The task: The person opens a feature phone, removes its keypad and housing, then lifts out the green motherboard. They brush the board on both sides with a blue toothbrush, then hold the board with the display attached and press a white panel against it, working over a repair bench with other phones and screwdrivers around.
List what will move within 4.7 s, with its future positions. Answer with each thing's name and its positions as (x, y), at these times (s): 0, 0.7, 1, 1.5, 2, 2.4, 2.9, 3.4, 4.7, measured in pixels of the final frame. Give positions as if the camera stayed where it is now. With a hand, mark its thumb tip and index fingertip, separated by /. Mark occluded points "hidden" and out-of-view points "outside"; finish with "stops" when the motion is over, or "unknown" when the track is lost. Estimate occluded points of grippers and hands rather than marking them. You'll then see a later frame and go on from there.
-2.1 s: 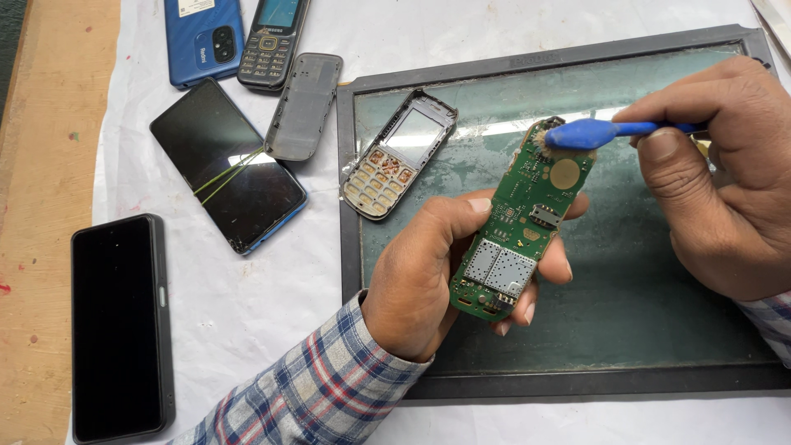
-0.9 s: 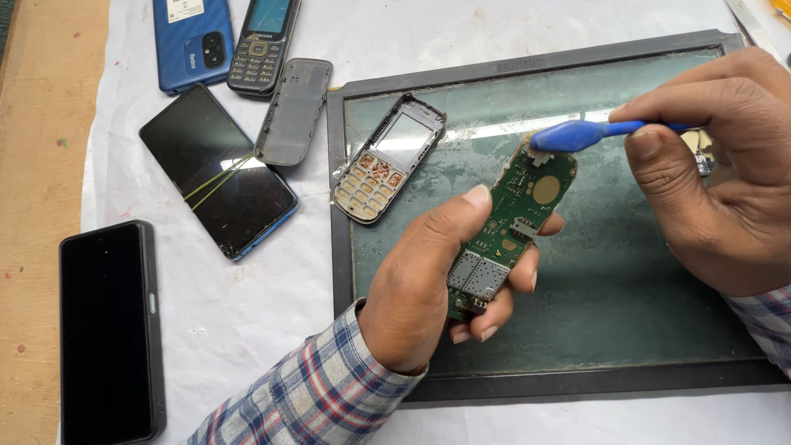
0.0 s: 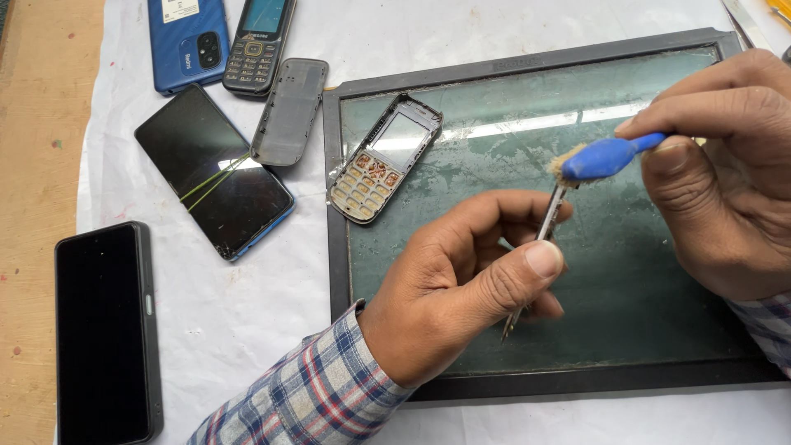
green phone motherboard with display: (540, 245) (514, 227) (513, 232) (504, 214) (534, 215) (535, 225) (523, 244) (544, 226) (588, 219)
blue toothbrush: (686, 131) (764, 67) (709, 70) (704, 84) (711, 90) (687, 92) stops
perforated metal keypad and screen frame: hidden (507, 235) (504, 240) (498, 227) (533, 222) (533, 231) (519, 245) (544, 226) hidden
left hand: (540, 251)/(562, 215) (553, 271)/(521, 188) (539, 269)/(510, 195) (547, 252)/(502, 187) (513, 244)/(504, 174) (512, 248)/(522, 179) (511, 253)/(510, 185) (524, 276)/(519, 167) (525, 219)/(520, 214)
right hand: (653, 149)/(644, 126) (720, 92)/(710, 68) (691, 85)/(686, 65) (676, 81)/(673, 81) (693, 98)/(672, 85) (658, 126)/(666, 63) (569, 283)/(540, 179) (568, 265)/(556, 173) (614, 221)/(619, 182)

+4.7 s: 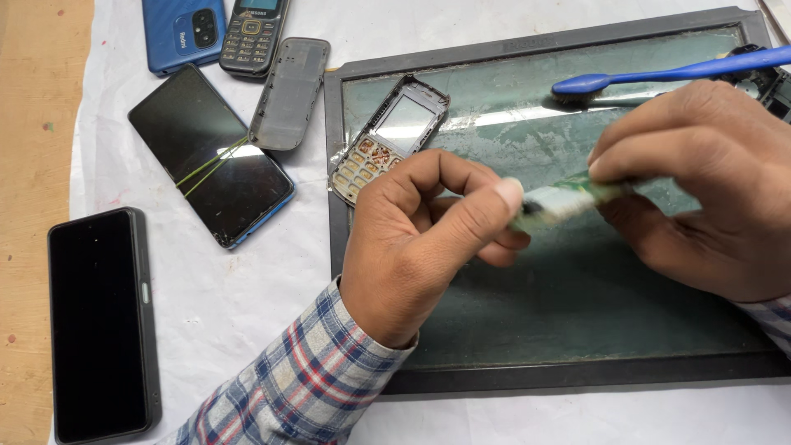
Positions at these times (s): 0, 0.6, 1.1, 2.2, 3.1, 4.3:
green phone motherboard with display: (575, 198) (560, 194) (503, 143) (507, 154) (525, 185) (527, 188)
left hand: (511, 195)/(507, 192) (544, 256)/(535, 239) (504, 212)/(495, 180) (509, 220)/(505, 159) (523, 254)/(522, 149) (521, 257)/(514, 146)
right hand: (603, 202)/(606, 161) (608, 179)/(612, 133) (583, 194)/(557, 189) (573, 211)/(550, 201) (578, 199)/(539, 189) (578, 197)/(534, 178)

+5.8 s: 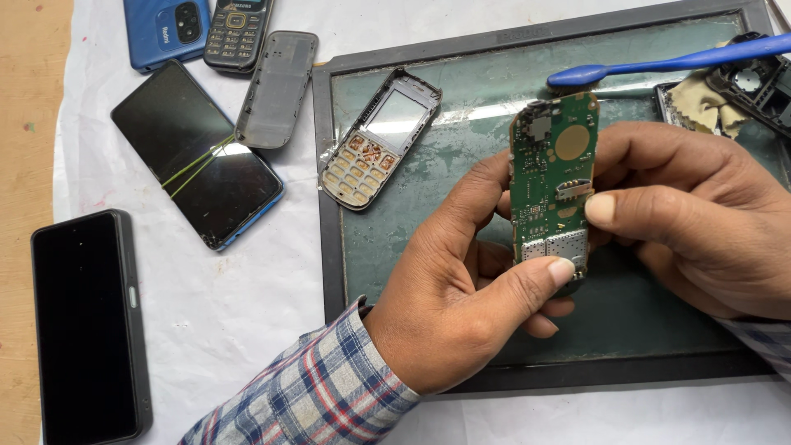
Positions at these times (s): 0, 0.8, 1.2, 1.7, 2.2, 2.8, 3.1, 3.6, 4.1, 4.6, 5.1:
green phone motherboard with display: (552, 193) (555, 218) (559, 222) (540, 216) (532, 221) (532, 223) (531, 229) (534, 226) (542, 223) (528, 188) (528, 163)
left hand: (558, 267)/(547, 145) (553, 293)/(530, 136) (558, 287)/(540, 138) (585, 304)/(574, 150) (555, 296)/(556, 166) (556, 276)/(544, 151) (552, 276)/(546, 148) (561, 285)/(554, 155) (555, 249)/(564, 183) (521, 203)/(531, 142) (524, 197)/(508, 110)
right hand: (603, 207)/(553, 180) (620, 167)/(586, 132) (630, 173)/(594, 143) (614, 186)/(577, 159) (599, 200)/(573, 175) (604, 205)/(569, 179) (596, 213)/(567, 179) (600, 212)/(570, 175) (606, 201)/(577, 181) (605, 213)/(573, 192) (600, 216)/(574, 199)

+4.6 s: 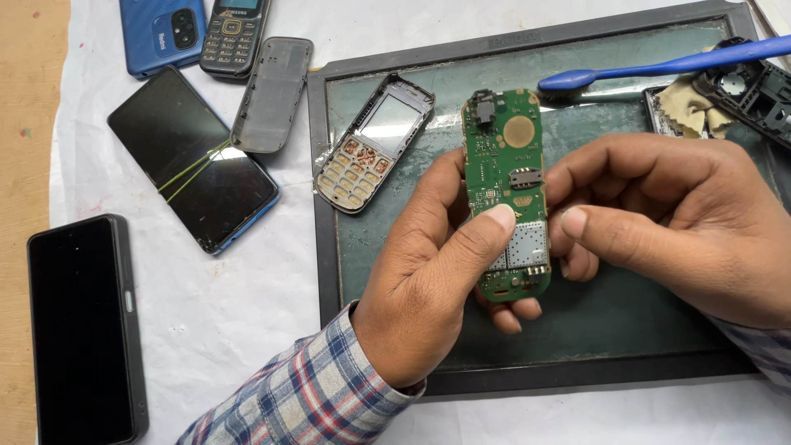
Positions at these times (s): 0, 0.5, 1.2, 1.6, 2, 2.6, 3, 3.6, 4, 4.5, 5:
green phone motherboard with display: (508, 195) (508, 172) (507, 172) (492, 193) (489, 197) (506, 211) (518, 217) (523, 226) (524, 229) (508, 217) (487, 194)
left hand: (498, 211)/(510, 152) (500, 206)/(488, 123) (512, 219)/(497, 143) (544, 238)/(495, 162) (544, 239)/(493, 167) (547, 254)/(498, 156) (543, 254)/(486, 136) (536, 267)/(478, 143) (555, 255)/(488, 146) (542, 245)/(490, 158) (505, 200)/(488, 156)
right hand: (581, 220)/(552, 199) (577, 222)/(554, 205) (568, 224)/(543, 203) (553, 259)/(549, 213) (543, 264)/(535, 215) (571, 246)/(540, 202) (567, 246)/(536, 208) (583, 226)/(550, 198) (582, 230)/(550, 197) (579, 225)/(549, 181) (551, 277)/(532, 232)

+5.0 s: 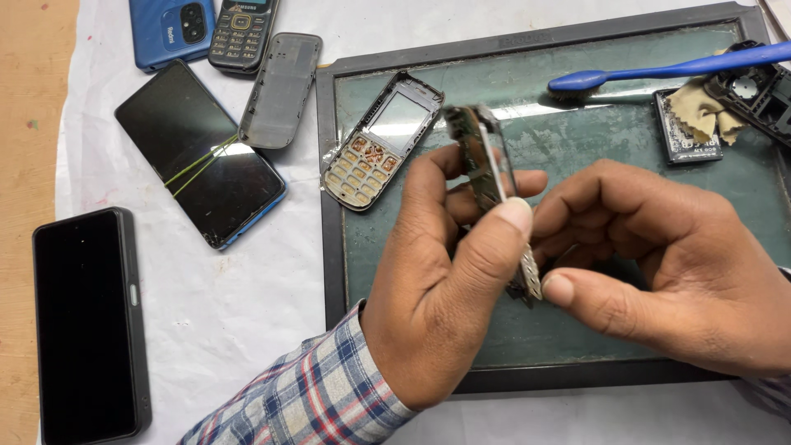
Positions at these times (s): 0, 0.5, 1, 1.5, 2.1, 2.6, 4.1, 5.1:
green phone motherboard with display: (494, 200) (513, 186) (507, 191) (502, 190) (488, 187) (499, 200) (564, 244) (555, 255)
perforated metal keypad and screen frame: (509, 204) (516, 188) (511, 192) (543, 142) (591, 50) (527, 132) stops
left hand: (514, 207)/(496, 160) (530, 214)/(520, 148) (495, 207)/(525, 187) (483, 202)/(517, 186) (490, 232)/(499, 153) (506, 247)/(513, 179) (474, 168)/(510, 181) (468, 243)/(501, 201)
right hand: (557, 285)/(539, 239) (554, 278)/(554, 224) (554, 264)/(563, 188) (597, 198)/(566, 172) (614, 136)/(665, 72) (554, 178)/(583, 137) (584, 202)/(555, 198) (572, 221)/(554, 227)

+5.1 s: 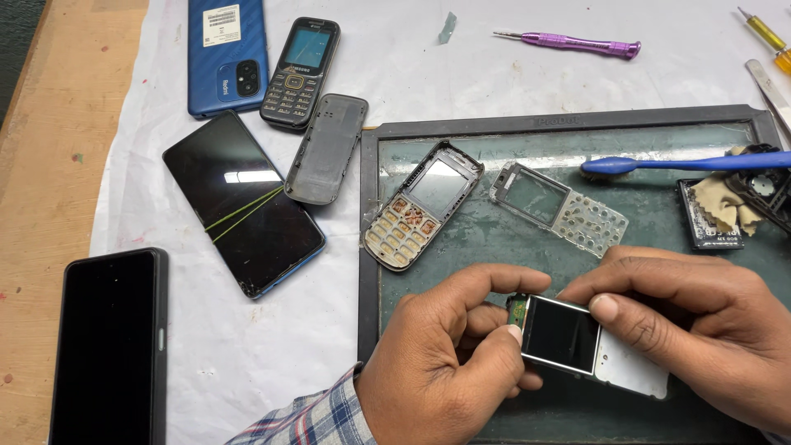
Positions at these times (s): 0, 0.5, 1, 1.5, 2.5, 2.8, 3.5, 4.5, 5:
green phone motherboard with display: (588, 346) (583, 345) (568, 305) (563, 314) (562, 325) (564, 321) (561, 326) (555, 331) (549, 353)
left hand: (507, 336)/(538, 289) (498, 314)/(531, 288) (478, 287)/(506, 254) (526, 354)/(496, 242) (532, 374)/(528, 287) (535, 375)/(527, 280) (546, 374)/(543, 288) (539, 381)/(531, 297) (533, 395)/(537, 325)
right hand: (601, 307)/(581, 308) (604, 303)/(579, 302) (588, 357)/(578, 264) (581, 366)/(560, 279) (582, 369)/(556, 301) (582, 369)/(572, 288) (571, 377)/(574, 286) (566, 383)/(565, 291) (566, 403)/(558, 308)

